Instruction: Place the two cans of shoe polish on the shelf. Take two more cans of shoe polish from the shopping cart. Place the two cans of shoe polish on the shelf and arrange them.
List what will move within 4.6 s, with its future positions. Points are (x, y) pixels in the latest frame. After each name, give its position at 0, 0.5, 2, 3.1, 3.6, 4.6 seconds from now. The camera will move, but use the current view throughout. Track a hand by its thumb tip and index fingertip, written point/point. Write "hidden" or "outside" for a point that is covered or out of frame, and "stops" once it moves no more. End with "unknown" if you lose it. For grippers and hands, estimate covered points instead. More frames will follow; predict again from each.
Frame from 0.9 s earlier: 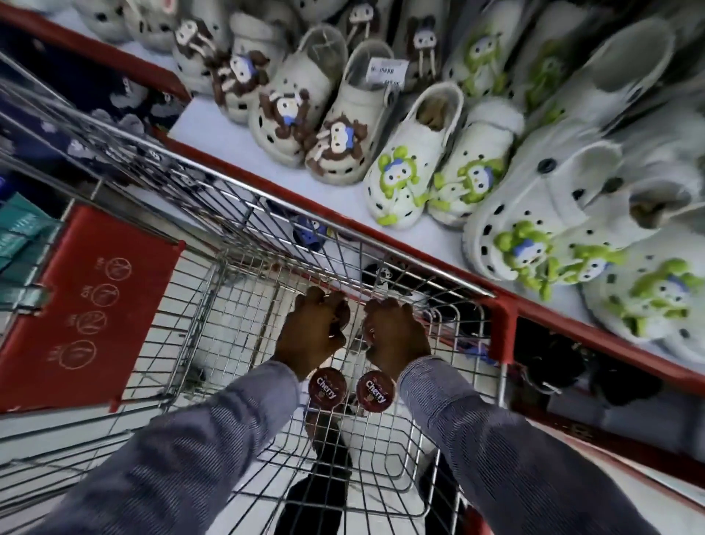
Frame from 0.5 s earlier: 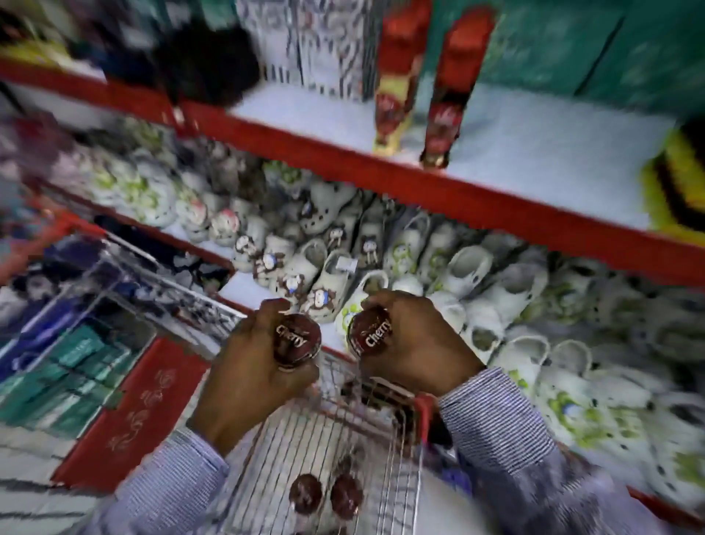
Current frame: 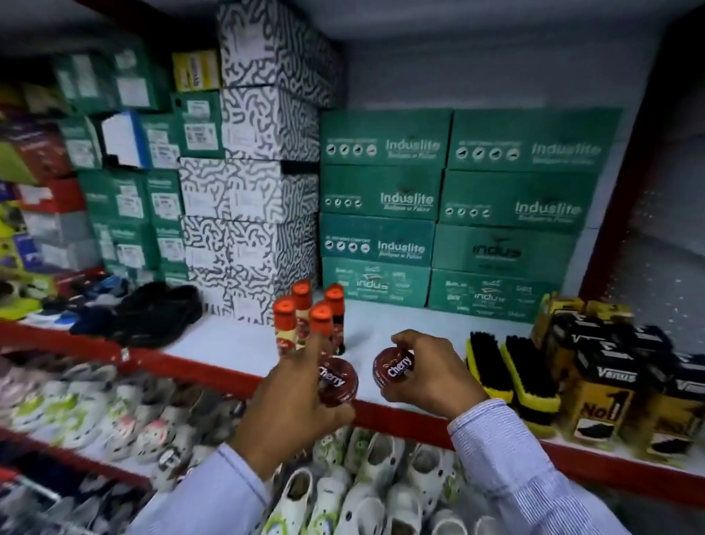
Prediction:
round Cherry shoe polish tin: (334, 381) (380, 349) hidden (377, 350) (377, 350) (384, 353)
round Cherry shoe polish tin: (394, 367) (416, 354) hidden (421, 358) (421, 358) (413, 357)
round Cherry shoe polish tin: hidden hidden hidden (278, 471) (374, 374) (373, 386)
round Cherry shoe polish tin: hidden hidden hidden (346, 463) (420, 383) (422, 396)
left hand: (355, 416)/(338, 350) (390, 365)/(372, 326) outside (296, 513)/(285, 442) (391, 387)/(371, 344) (393, 354)/(384, 354)
right hand: (378, 397)/(391, 340) (403, 364)/(419, 343) outside (330, 506)/(341, 452) (409, 387)/(418, 375) (408, 360)/(404, 359)

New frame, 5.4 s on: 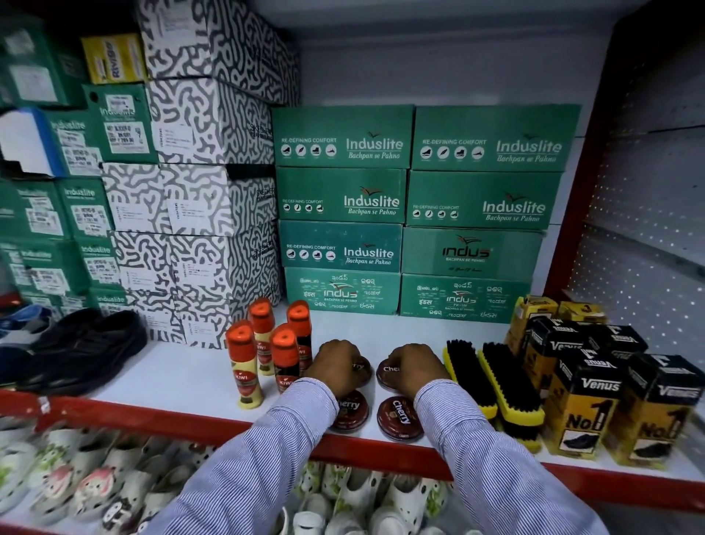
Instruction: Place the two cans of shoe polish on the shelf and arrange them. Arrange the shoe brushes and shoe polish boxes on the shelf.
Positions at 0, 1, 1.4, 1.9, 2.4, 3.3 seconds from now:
yellow shoe brush with black bristles: (469, 375) (469, 375) (469, 375) (469, 375) (472, 379) (531, 420)
left hand: (367, 371)/(360, 368) (369, 410)/(358, 398) (369, 406)/(357, 402) (390, 401)/(391, 376) (473, 416)/(491, 384) (542, 405)/(554, 334)
right hand: (385, 369)/(389, 371) (387, 417)/(378, 410) (384, 419)/(375, 407) (424, 383)/(410, 361) (527, 424)/(506, 393) (583, 366)/(590, 310)

